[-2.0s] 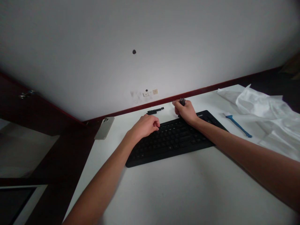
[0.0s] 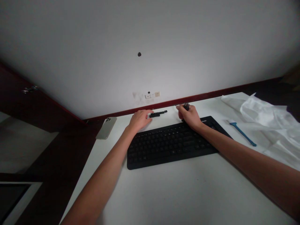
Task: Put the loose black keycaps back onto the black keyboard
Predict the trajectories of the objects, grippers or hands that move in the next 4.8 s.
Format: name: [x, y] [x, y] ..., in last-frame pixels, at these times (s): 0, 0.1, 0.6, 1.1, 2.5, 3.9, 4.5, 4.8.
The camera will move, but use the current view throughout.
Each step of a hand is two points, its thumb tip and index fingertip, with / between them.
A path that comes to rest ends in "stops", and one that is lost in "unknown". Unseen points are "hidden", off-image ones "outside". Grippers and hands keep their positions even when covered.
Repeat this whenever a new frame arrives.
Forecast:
black keycap: [151, 116] [151, 116] [150, 117] [146, 119] [159, 123] [155, 123] [159, 125] [164, 129]
left hand: [151, 119]/[153, 113] [150, 119]/[152, 114] [149, 119]/[151, 118] [143, 119]/[148, 116] [160, 125]/[163, 127] [157, 127]/[158, 126] [162, 129]/[165, 129] [166, 131]/[168, 131]

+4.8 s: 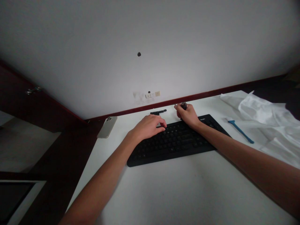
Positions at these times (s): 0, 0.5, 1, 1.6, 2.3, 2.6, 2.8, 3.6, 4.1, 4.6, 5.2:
small black keycap puller: [184, 106] [183, 106] [183, 106] [183, 106] [183, 106] [183, 106] [184, 106] [177, 111] [165, 117] [165, 121] [165, 121]
left hand: [164, 129]/[167, 129] [163, 133]/[164, 136] [163, 132]/[167, 131] [164, 132]/[167, 131] [165, 134]/[166, 133] [165, 133]/[167, 131] [163, 123]/[160, 125] [139, 110]/[135, 118] stops
right hand: [175, 106]/[181, 113] [174, 106]/[181, 113] [174, 106]/[181, 113] [174, 106]/[181, 113] [174, 106]/[180, 113] [174, 106]/[181, 113] [174, 106]/[181, 113] [166, 102]/[176, 111] [152, 117]/[166, 124] [153, 121]/[165, 128] [153, 121]/[165, 129]

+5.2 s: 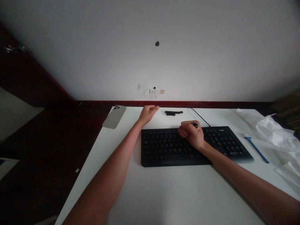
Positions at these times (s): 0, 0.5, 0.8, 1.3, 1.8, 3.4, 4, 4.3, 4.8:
small black keycap puller: [195, 125] [245, 114] [247, 116] [246, 115] [243, 116] [234, 120] stops
black keycap: [168, 114] [168, 114] [168, 114] [168, 114] [163, 116] [186, 131] [185, 134] stops
left hand: [159, 106]/[150, 112] [160, 108]/[152, 114] [163, 118]/[167, 114] [164, 119]/[169, 114] [165, 117]/[165, 117] [190, 135]/[192, 133] [189, 136]/[189, 137] stops
right hand: [180, 122]/[191, 133] [222, 109]/[233, 121] [229, 109]/[240, 120] [228, 109]/[239, 119] [225, 111]/[235, 120] [220, 114]/[226, 122] [218, 114]/[228, 123] [218, 114]/[227, 123] [217, 115]/[227, 125]

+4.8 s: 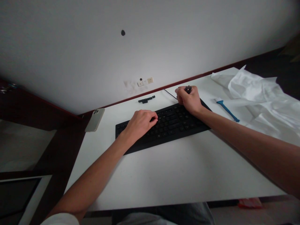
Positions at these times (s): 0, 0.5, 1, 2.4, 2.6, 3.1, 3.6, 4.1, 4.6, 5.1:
black keycap: [144, 102] [144, 102] [144, 102] [144, 102] [143, 102] [139, 107] [159, 117] stops
left hand: [156, 120]/[158, 121] [157, 120]/[158, 120] [153, 124]/[159, 120] [140, 105]/[145, 102] [140, 106]/[144, 103] [143, 109]/[142, 108] [162, 119]/[162, 118] [160, 119]/[162, 118] stops

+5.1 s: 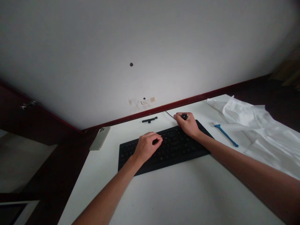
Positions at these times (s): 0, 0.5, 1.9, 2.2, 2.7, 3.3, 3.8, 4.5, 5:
black keycap: [150, 122] [150, 122] [150, 122] [150, 122] [150, 122] [148, 123] [146, 123] [145, 127] [146, 127]
left hand: [162, 139]/[163, 141] [162, 140]/[164, 141] [161, 144]/[166, 138] [161, 142]/[166, 140] [150, 129]/[155, 127] [146, 126]/[149, 126] [146, 125]/[148, 122] [148, 127]/[148, 128] [147, 129]/[148, 127]

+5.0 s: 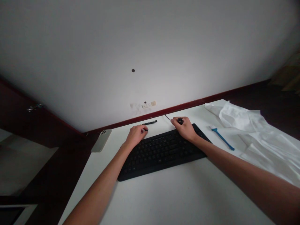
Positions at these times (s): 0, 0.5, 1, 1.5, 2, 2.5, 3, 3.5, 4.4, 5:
black keycap: [146, 130] [164, 140] [163, 141] [164, 141] [164, 140] [164, 141] hidden hidden hidden hidden
black keycap: [143, 124] [143, 124] [143, 124] [143, 124] [143, 124] [143, 124] [143, 124] [143, 124] [151, 138] [152, 140]
left hand: [147, 132]/[148, 130] [166, 141]/[167, 140] [164, 141]/[166, 141] [165, 142]/[167, 142] [165, 142]/[167, 141] [165, 142]/[167, 142] [164, 143]/[167, 146] [141, 127]/[140, 117] [151, 141]/[155, 138] [152, 141]/[155, 140]

